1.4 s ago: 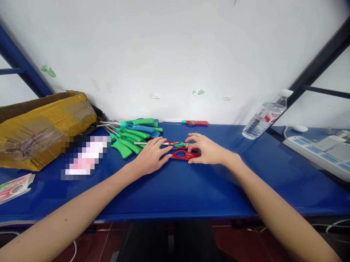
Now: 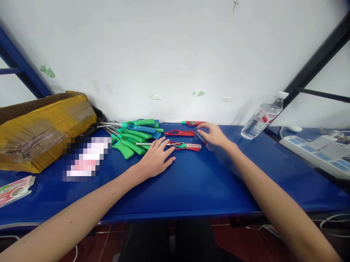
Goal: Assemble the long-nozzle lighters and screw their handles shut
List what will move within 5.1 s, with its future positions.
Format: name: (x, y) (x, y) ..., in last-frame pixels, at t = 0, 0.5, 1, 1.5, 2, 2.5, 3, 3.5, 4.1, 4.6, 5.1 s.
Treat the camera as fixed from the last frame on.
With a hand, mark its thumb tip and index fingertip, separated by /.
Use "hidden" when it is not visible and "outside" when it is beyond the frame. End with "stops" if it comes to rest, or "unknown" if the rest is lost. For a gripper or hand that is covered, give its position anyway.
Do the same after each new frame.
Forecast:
left hand: (174, 158)/(175, 148) (172, 159)/(176, 150) (173, 160)/(177, 150) (166, 149)/(170, 142) (164, 148)/(170, 144) (165, 146)/(170, 145) (164, 145)/(171, 143) (166, 145)/(172, 142) (164, 145)/(171, 143) (164, 147)/(171, 146) (164, 149)/(170, 146)
right hand: (198, 131)/(196, 129) (202, 138)/(200, 133) (192, 148)/(189, 145) (193, 144)/(189, 143) (193, 141)/(188, 142) (192, 144)/(186, 142) (192, 142)/(185, 140) (193, 140)/(186, 139) (192, 142)/(186, 142) (190, 145)/(185, 145) (191, 145)/(185, 140)

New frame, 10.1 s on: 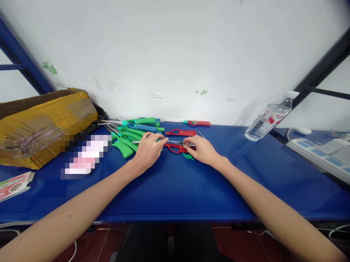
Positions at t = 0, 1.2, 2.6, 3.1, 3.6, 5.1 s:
small green trigger: (188, 156) (188, 156) (188, 156) (188, 156) (191, 158) (176, 138)
left hand: (163, 142)/(168, 140) (168, 148)/(172, 145) (170, 154)/(173, 149) (170, 154)/(173, 146) (173, 159)/(176, 153) (175, 161)/(181, 153)
right hand: (186, 146)/(183, 144) (188, 146)/(183, 144) (190, 148)/(186, 147) (192, 154)/(190, 150) (193, 161)/(194, 159) (189, 143)/(187, 143)

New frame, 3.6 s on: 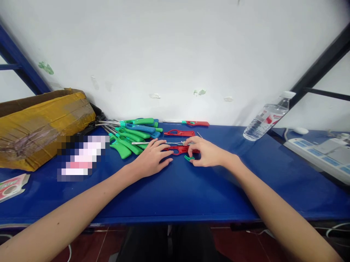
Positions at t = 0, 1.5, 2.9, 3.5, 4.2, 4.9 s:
small green trigger: (189, 159) (175, 138) stops
left hand: (171, 159)/(175, 154) (174, 162)/(180, 154) (163, 146)/(167, 146) (169, 150)/(171, 145) (171, 150)/(174, 144) (170, 154)/(175, 152)
right hand: (192, 162)/(193, 160) (188, 144)/(186, 143) (188, 147)/(187, 148) (186, 139)/(185, 139) (194, 147)/(190, 148) (189, 145)/(186, 144)

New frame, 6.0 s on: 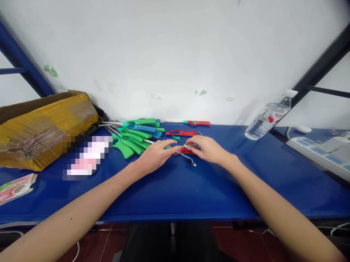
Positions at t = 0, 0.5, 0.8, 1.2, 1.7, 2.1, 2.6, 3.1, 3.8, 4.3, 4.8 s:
left hand: (172, 152)/(180, 148) (171, 149)/(178, 144) (172, 150)/(174, 147) (171, 150)/(173, 149) (171, 150)/(172, 149) (167, 146)/(169, 146) (166, 149)/(170, 145) (167, 148)/(172, 146) stops
right hand: (190, 148)/(185, 146) (190, 143)/(185, 144) (189, 148)/(184, 146) (190, 148)/(184, 148) (188, 149)/(183, 149) (189, 150)/(184, 150) (191, 150)/(186, 148) (189, 149)/(184, 152) (192, 150)/(185, 154) (193, 149)/(185, 153) (187, 152)/(182, 155)

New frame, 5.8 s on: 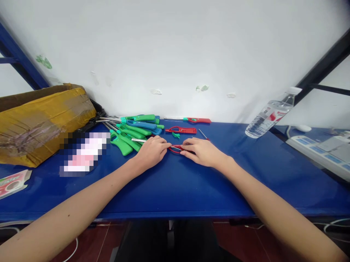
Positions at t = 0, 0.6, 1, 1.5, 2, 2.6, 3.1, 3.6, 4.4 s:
right hand: (182, 153)/(179, 150) (182, 153)/(177, 149) (181, 152)/(178, 151) (181, 152)/(176, 150) (182, 152)/(176, 151) (186, 153)/(184, 154) (186, 151)/(184, 149) (187, 148)/(183, 147) (190, 156)/(185, 146)

